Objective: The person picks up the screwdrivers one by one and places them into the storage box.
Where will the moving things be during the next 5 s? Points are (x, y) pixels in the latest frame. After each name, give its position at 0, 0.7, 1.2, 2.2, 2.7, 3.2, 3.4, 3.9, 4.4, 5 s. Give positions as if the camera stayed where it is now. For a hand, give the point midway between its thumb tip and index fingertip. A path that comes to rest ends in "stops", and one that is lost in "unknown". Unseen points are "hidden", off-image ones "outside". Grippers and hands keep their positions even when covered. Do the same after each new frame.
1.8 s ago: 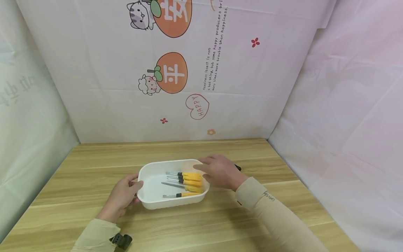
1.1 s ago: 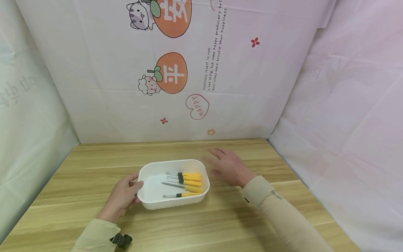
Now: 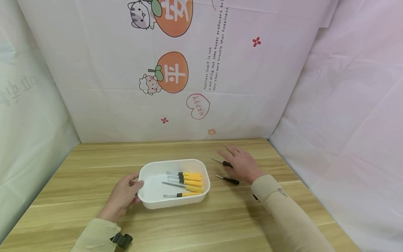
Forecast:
long black-handled screwdriver: (225, 163) (225, 163) (225, 163) (226, 163) (227, 163) (226, 162) (225, 162) (222, 157) (216, 154) (207, 154)
right hand: (225, 159) (231, 161) (232, 164) (234, 168) (235, 168) (234, 167) (233, 167) (230, 161) (226, 157) (218, 157)

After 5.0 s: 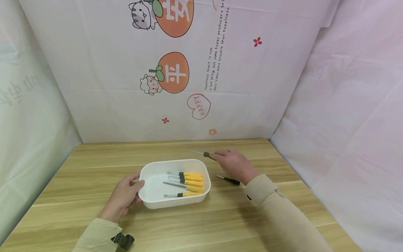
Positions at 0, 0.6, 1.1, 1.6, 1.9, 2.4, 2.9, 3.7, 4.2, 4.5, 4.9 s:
long black-handled screwdriver: (207, 155) (196, 160) (190, 165) (185, 171) (183, 175) (182, 182) (183, 184) (182, 189) stops
right hand: (218, 157) (209, 164) (204, 169) (200, 175) (197, 179) (194, 184) (195, 186) (196, 186) (198, 185) (197, 182) (197, 179)

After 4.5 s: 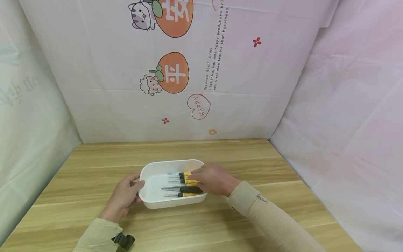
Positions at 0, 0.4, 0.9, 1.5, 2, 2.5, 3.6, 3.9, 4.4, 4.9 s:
right hand: (196, 182) (197, 179) (201, 171) (212, 163) (219, 165) (224, 168) (231, 177) (231, 178) stops

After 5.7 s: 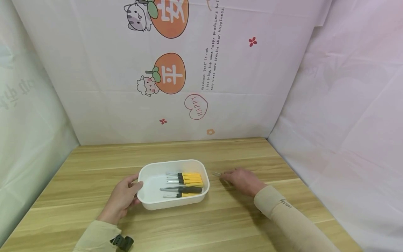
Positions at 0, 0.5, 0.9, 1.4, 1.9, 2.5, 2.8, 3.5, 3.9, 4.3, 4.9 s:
short black-handled screwdriver: (225, 176) (223, 170) (219, 165) (212, 163) (204, 164) (195, 168) (192, 171) (190, 176) (189, 180) stops
right hand: (229, 180) (227, 173) (226, 169) (220, 167) (212, 168) (203, 172) (201, 174) (197, 181) (196, 184) (197, 184) (200, 180)

